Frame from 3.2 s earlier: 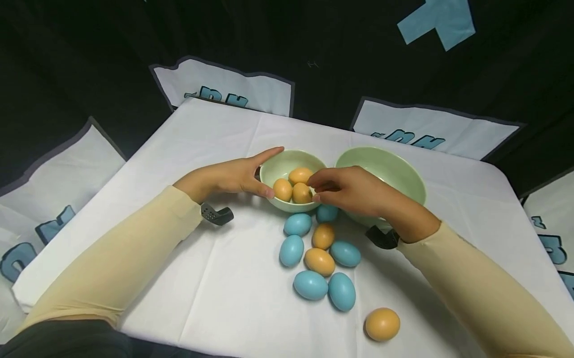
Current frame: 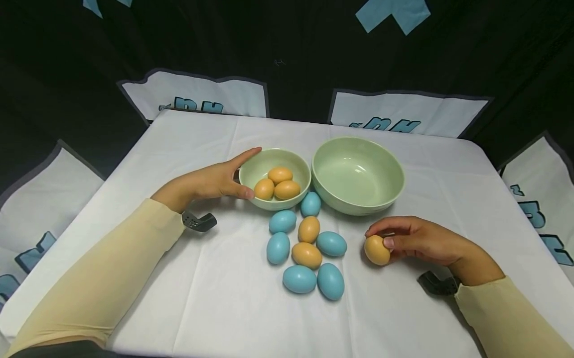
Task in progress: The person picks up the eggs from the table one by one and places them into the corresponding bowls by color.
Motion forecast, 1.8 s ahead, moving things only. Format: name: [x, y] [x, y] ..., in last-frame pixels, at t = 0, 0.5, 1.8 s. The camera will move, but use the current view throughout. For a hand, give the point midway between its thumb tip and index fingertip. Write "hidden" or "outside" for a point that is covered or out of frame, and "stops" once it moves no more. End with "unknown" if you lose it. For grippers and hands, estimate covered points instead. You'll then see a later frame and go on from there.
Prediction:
yellow egg: [377, 250] [383, 225] [357, 169]
right hand: [370, 239] [376, 215] [356, 160]

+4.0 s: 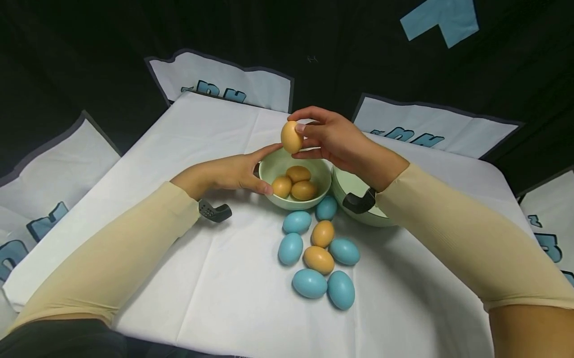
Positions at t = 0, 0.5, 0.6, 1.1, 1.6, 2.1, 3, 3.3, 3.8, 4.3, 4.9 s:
yellow egg: [291, 137] [285, 145] [283, 150] [278, 163] [276, 166] [274, 177] [279, 177] stops
blue egg: [326, 208] [326, 208] [326, 208] [326, 208] [326, 208] [326, 208] [326, 208] [326, 208] [326, 208] [330, 202] [341, 221]
right hand: [287, 127] [278, 137] [275, 142] [266, 157] [263, 168] [262, 178] [291, 178] [305, 195] [303, 226] [319, 219] [335, 232]

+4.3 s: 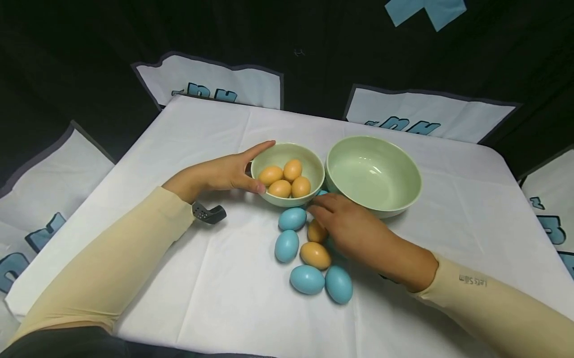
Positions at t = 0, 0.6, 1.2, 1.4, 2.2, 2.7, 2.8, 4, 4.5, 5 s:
yellow egg: [317, 231] [317, 231] [317, 231] [317, 231] [317, 231] [317, 231] [314, 233] [319, 214] [325, 199] [326, 184]
blue egg: [322, 198] [334, 217] [346, 237] [344, 240] [343, 227] [338, 233] hidden hidden [346, 231] [346, 231]
blue egg: hidden hidden [357, 267] [357, 267] [360, 257] [355, 255] stops
right hand: [312, 215] [329, 228] [336, 239] [331, 239] [328, 231] [320, 231] [306, 230] [304, 218] [313, 201] [314, 186]

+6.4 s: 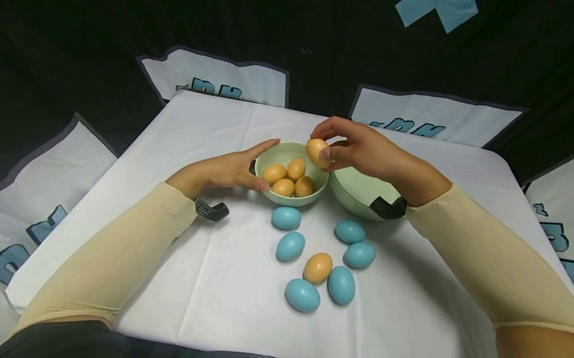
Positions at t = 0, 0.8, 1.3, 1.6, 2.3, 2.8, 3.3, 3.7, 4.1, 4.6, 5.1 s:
yellow egg: [319, 153] [303, 153] [298, 152] [294, 151] [287, 160] [286, 166] [286, 167] [287, 171] stops
right hand: [311, 147] [294, 146] [288, 145] [284, 145] [275, 155] [273, 165] [273, 165] [279, 168] [280, 176] [282, 188] [293, 200]

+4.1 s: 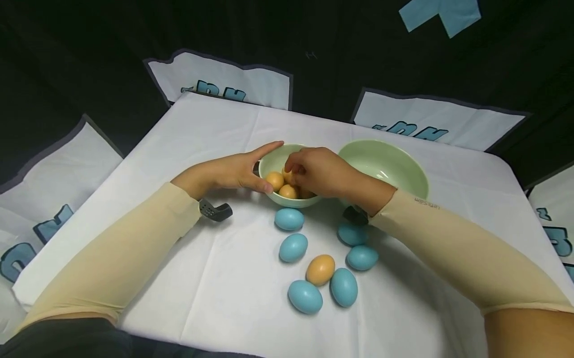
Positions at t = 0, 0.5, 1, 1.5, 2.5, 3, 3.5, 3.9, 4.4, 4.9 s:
yellow egg: [320, 270] [320, 270] [320, 270] [320, 270] [319, 269] [318, 272] [318, 259] [320, 247] [320, 237] [322, 223]
right hand: [283, 177] [286, 189] [296, 201] [302, 215] [309, 266] [309, 276] [307, 259] [308, 248] [311, 238] [313, 224]

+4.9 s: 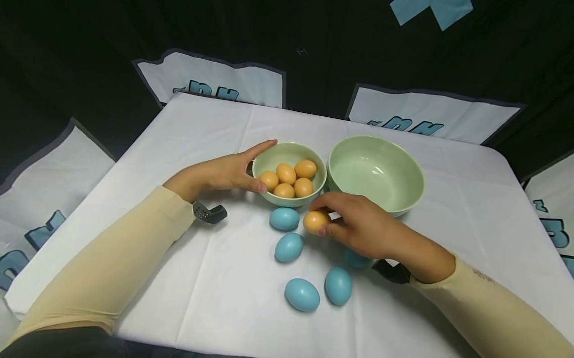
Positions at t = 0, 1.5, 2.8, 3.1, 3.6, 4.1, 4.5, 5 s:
yellow egg: [317, 222] [310, 181] [301, 162] [295, 156] [287, 146] [281, 152] stops
right hand: [307, 224] [302, 179] [294, 158] [290, 154] [282, 143] [274, 151] [271, 158] [271, 155]

